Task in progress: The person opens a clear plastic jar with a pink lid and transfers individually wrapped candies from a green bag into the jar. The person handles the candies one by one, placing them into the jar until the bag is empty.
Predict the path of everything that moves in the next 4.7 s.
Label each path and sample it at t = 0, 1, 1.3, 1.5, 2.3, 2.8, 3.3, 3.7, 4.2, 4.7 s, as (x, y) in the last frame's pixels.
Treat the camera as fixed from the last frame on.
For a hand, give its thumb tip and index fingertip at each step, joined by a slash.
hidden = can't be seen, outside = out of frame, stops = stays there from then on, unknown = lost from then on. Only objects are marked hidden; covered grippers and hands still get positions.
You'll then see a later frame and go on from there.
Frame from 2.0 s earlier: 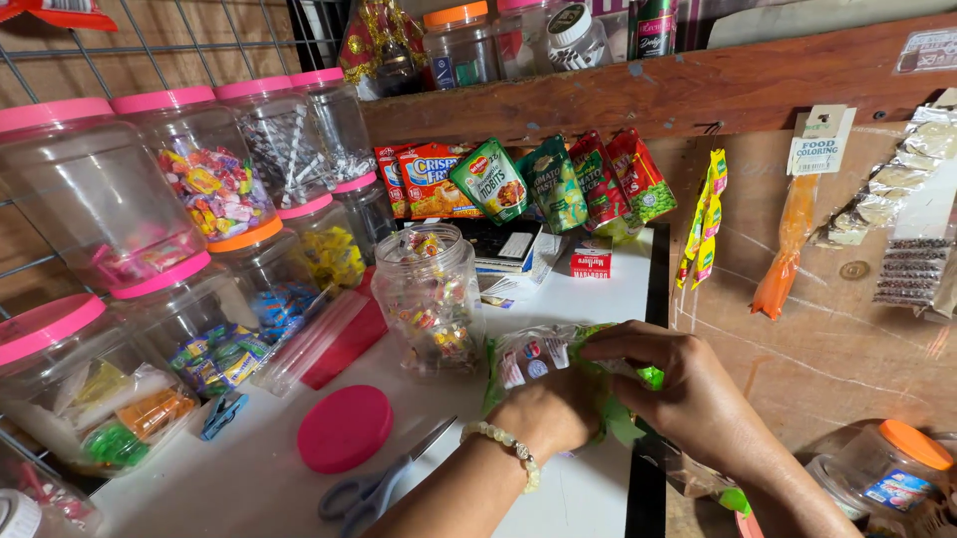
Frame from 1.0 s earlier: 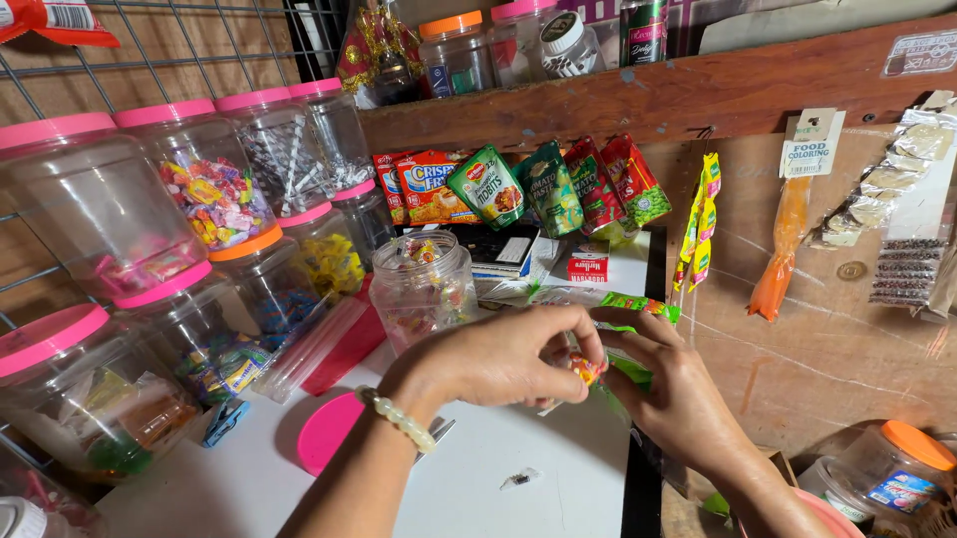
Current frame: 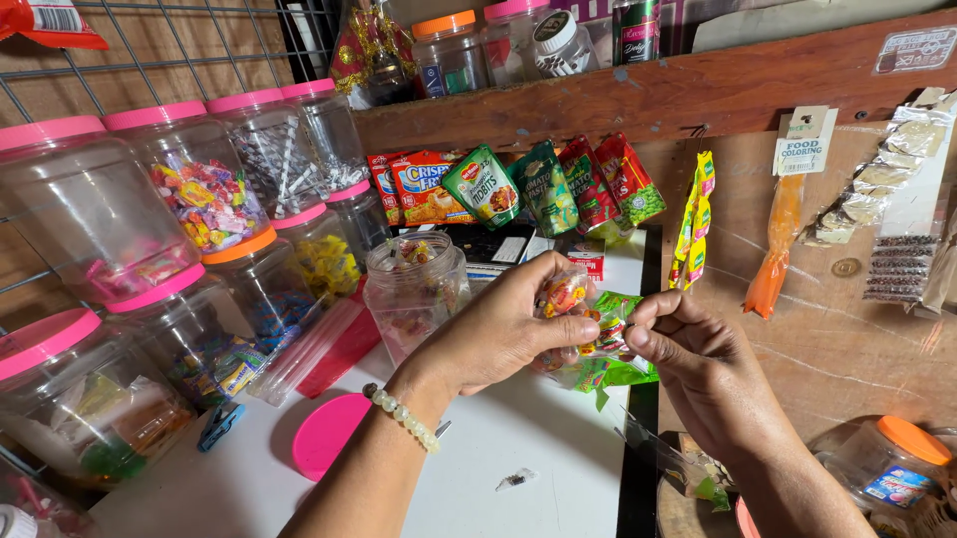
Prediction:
green Yakee gum ball bag: (601, 341) (584, 329) (594, 299) (607, 299) (597, 361) (598, 373) (614, 392) (592, 266) (576, 242) (545, 278)
handful of wrapped candies: (564, 302) (402, 241) (429, 220) (506, 251) (463, 252) (475, 262) (491, 284) (449, 242) (441, 251) (399, 228)
left hand: (599, 328)/(597, 291) (419, 253)/(391, 242) (451, 224)/(431, 206) (524, 257)/(512, 233) (518, 258)/(522, 221) (527, 276)/(533, 241) (541, 304)/(525, 306) (505, 239)/(486, 249) (493, 248)/(488, 251) (454, 240)/(402, 208)
right hand: (639, 334)/(636, 322) (622, 402)/(603, 336) (675, 314)/(670, 297) (720, 270)/(707, 264) (697, 294)/(670, 285) (693, 301)/(664, 293) (688, 301)/(652, 304) (737, 273)/(678, 269) (596, 356)/(586, 310) (571, 376)/(567, 335)

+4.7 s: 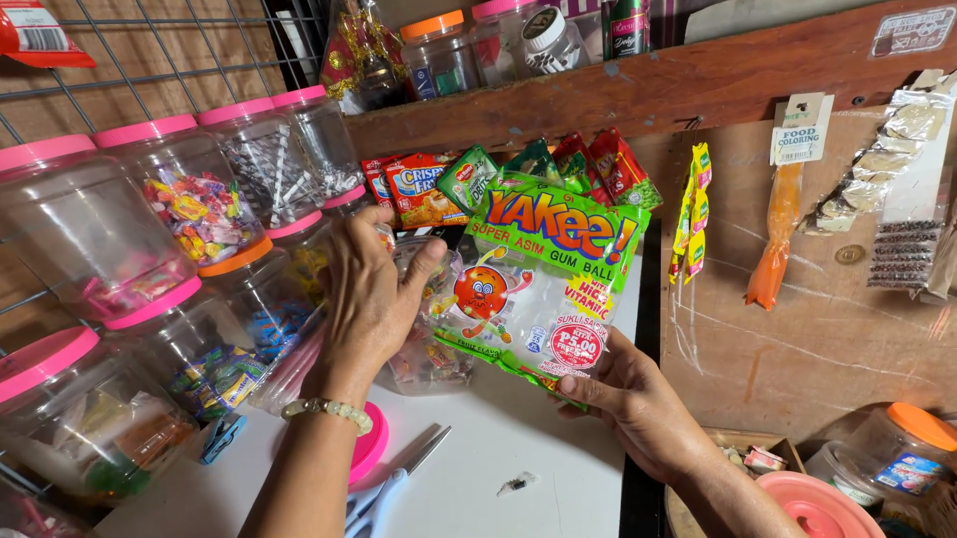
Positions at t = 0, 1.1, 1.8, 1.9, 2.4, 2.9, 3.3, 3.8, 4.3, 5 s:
green Yakee gum ball bag: (535, 281) (553, 279) (555, 272) (544, 267) (528, 269) (537, 264) (553, 258) (556, 255) (519, 218) (514, 251)
left hand: (440, 247)/(387, 217) (483, 254)/(458, 245) (499, 249)/(478, 251) (493, 247)/(475, 249) (481, 241)/(462, 241) (486, 243)/(468, 241) (494, 276)/(465, 251) (497, 288)/(473, 278) (454, 254)/(432, 245) (451, 264)/(432, 252)
right hand: (565, 380)/(560, 338) (584, 372)/(574, 331) (578, 390)/(575, 335) (580, 391)/(574, 333) (579, 393)/(577, 329) (578, 394)/(580, 332) (586, 384)/(593, 325) (587, 385)/(595, 327) (574, 394)/(593, 307) (560, 405)/(566, 328)

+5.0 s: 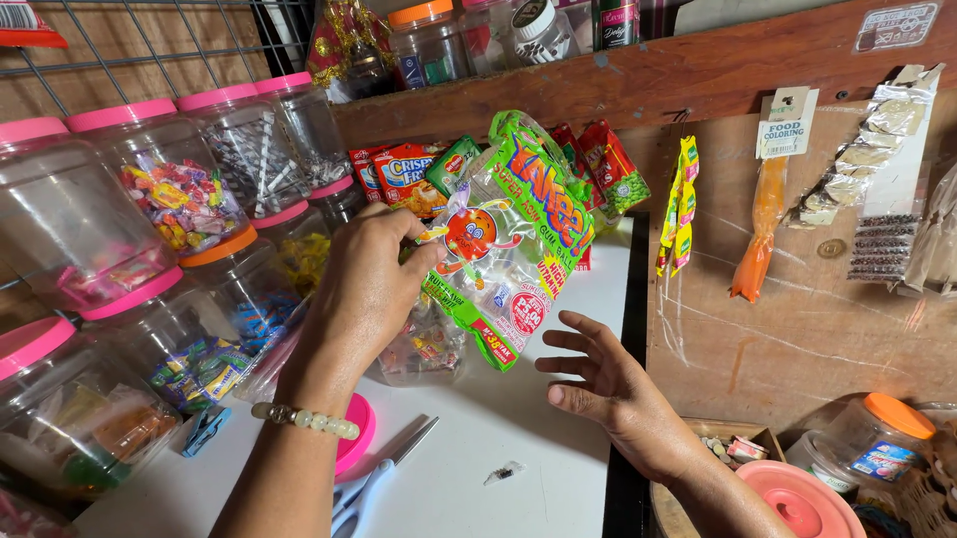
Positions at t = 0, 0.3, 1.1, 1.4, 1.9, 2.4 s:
green Yakee gum ball bag: (505, 239) (504, 253) (525, 307) (533, 317) (538, 311) (539, 294)
left hand: (440, 252)/(421, 239) (437, 251)/(419, 242) (467, 275)/(454, 264) (485, 298)/(475, 284) (489, 306)/(476, 295) (472, 268)/(454, 264)
right hand: (550, 395)/(556, 318) (539, 410)/(534, 387) (528, 447)/(531, 441) (603, 290)/(607, 284) (593, 274)/(578, 246) (566, 332)/(599, 253)

